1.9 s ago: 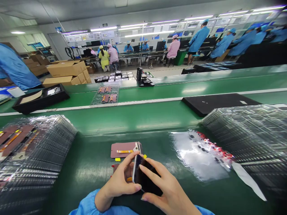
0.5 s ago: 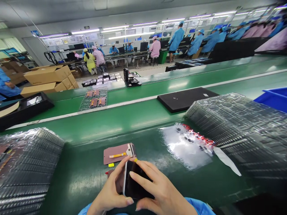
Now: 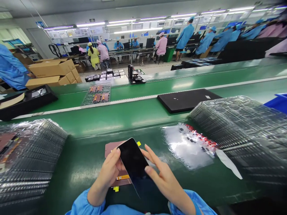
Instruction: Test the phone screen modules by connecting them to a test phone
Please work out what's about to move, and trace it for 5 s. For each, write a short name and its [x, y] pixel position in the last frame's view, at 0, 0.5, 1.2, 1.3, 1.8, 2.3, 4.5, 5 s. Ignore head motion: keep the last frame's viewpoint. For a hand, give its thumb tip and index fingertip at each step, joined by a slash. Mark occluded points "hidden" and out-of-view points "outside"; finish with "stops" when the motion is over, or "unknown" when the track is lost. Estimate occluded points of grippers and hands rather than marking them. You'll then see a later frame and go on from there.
phone screen assembly with yellow tab: [135, 165] [136, 157] [138, 144] [138, 142] [139, 142] [137, 142] [63, 132] [63, 132]
maroon-backed screen module: hidden hidden hidden hidden hidden hidden outside [131, 169]
left hand: [121, 151]/[129, 148] [123, 153]/[133, 152] [135, 165]/[133, 171] [134, 163]/[128, 174] [129, 159]/[132, 171] [133, 161]/[129, 173] outside [124, 175]/[129, 170]
right hand: [145, 168]/[141, 148] [146, 160]/[140, 166] [147, 162]/[139, 158] [147, 161]/[139, 157] [150, 159]/[142, 155] [151, 157]/[141, 154] unknown

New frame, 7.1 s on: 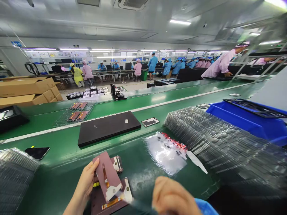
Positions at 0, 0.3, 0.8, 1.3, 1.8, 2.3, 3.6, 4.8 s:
maroon-backed screen module: [108, 176] [99, 178] [113, 176] [146, 162] [152, 151] [154, 153] [126, 190] [125, 191]
black and silver phone frame: [150, 122] [150, 122] [150, 122] [150, 122] [136, 126] [118, 130] [101, 186] [102, 188]
clear protective film: [137, 202] [169, 149] [159, 150] hidden hidden hidden hidden hidden
left hand: [103, 160]/[102, 162] [94, 164]/[94, 162] [106, 160]/[108, 159] [122, 147]/[124, 146] [135, 132]/[130, 124] [114, 131]/[108, 125] [119, 214]/[115, 168] [122, 214]/[116, 169]
right hand: outside [180, 139]/[178, 141] [155, 147]/[155, 148] [148, 147]/[134, 159] [156, 140]/[144, 141] [157, 142]/[147, 141] [126, 213]/[120, 180] outside/[119, 185]

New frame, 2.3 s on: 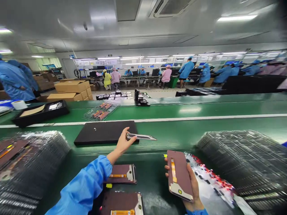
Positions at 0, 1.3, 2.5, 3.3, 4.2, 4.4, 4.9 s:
maroon-backed screen module: [179, 175] [139, 202] [138, 203] [137, 206] [133, 195] [129, 191] [137, 174]
black and silver phone frame: [141, 137] [122, 189] [122, 192] [124, 195] hidden hidden hidden
left hand: [135, 136]/[129, 128] outside/[132, 175] outside/[133, 177] outside/[131, 180] [121, 174]/[129, 173] [119, 166]/[125, 168] [128, 185]/[131, 189]
right hand: [186, 163]/[172, 158] outside/[136, 190] outside/[134, 195] outside/[132, 198] [142, 210]/[142, 173] [145, 196]/[134, 205] [150, 191]/[142, 188]

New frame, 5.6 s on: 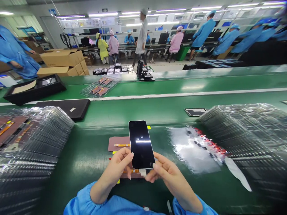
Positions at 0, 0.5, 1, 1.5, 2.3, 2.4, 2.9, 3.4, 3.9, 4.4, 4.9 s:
maroon-backed screen module: [141, 145] [155, 141] hidden [160, 139] [110, 114] [109, 114] [90, 113] stops
maroon-backed screen module: [128, 171] [128, 171] [128, 171] [128, 171] [126, 172] [126, 172] [137, 153] [145, 179] [146, 184] [149, 185] [134, 151]
left hand: [134, 153]/[131, 160] [140, 162]/[134, 171] [140, 161]/[131, 170] [140, 164]/[134, 169] [103, 111]/[98, 108] [104, 113]/[101, 110] [133, 153]/[136, 149] [140, 158]/[143, 156] [145, 168]/[147, 172] [140, 158]/[144, 165] [128, 132]/[125, 138]
right hand: [153, 161]/[144, 153] [153, 161]/[147, 154] [159, 158]/[146, 152] [155, 158]/[145, 153] [131, 178]/[129, 168] [135, 175]/[130, 168] [139, 165]/[136, 155] [151, 156]/[147, 152] [147, 152]/[145, 152] [146, 171]/[140, 167] [195, 210]/[181, 205]

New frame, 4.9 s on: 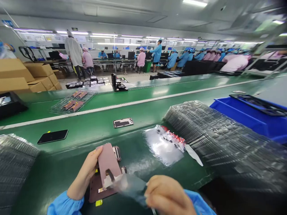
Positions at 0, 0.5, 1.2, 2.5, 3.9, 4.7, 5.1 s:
maroon-backed screen module: [109, 165] [110, 161] [139, 151] [129, 169] [123, 179] [122, 180] [121, 182]
black and silver phone frame: [123, 123] [123, 123] [123, 123] [107, 182] [100, 177] stops
clear protective film: [130, 188] [161, 144] [165, 147] hidden hidden hidden hidden
left hand: [106, 146]/[105, 154] [101, 147]/[104, 149] [123, 131]/[121, 129] [103, 187]/[107, 156] [115, 199]/[114, 159] [115, 201]/[115, 159] [114, 205]/[115, 161]
right hand: [158, 203]/[149, 204] [172, 135]/[171, 135] [142, 140]/[130, 145] [132, 184]/[127, 161] [124, 197]/[117, 173] [124, 199]/[116, 177] [123, 201]/[115, 178]

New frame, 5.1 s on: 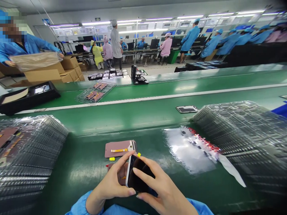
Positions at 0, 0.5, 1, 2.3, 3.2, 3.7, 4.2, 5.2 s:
maroon-backed screen module: [141, 176] [142, 176] [139, 166] [137, 147] [124, 154] [100, 123] [92, 124] [92, 124]
maroon-backed screen module: [120, 173] [120, 173] [120, 173] [120, 173] [120, 173] [120, 180] [122, 164] [134, 200]
left hand: [133, 195]/[133, 153] [132, 197]/[133, 153] [123, 158]/[132, 150] [136, 171]/[133, 176] [117, 142]/[121, 141] [95, 121]/[89, 118] [123, 156]/[124, 147] [142, 175]/[145, 171]
right hand: [141, 193]/[134, 170] [139, 194]/[133, 171] [138, 184]/[139, 154] [148, 164]/[142, 159] [138, 157]/[131, 160] [129, 170]/[130, 164] [136, 158]/[139, 160] [141, 160]/[137, 160]

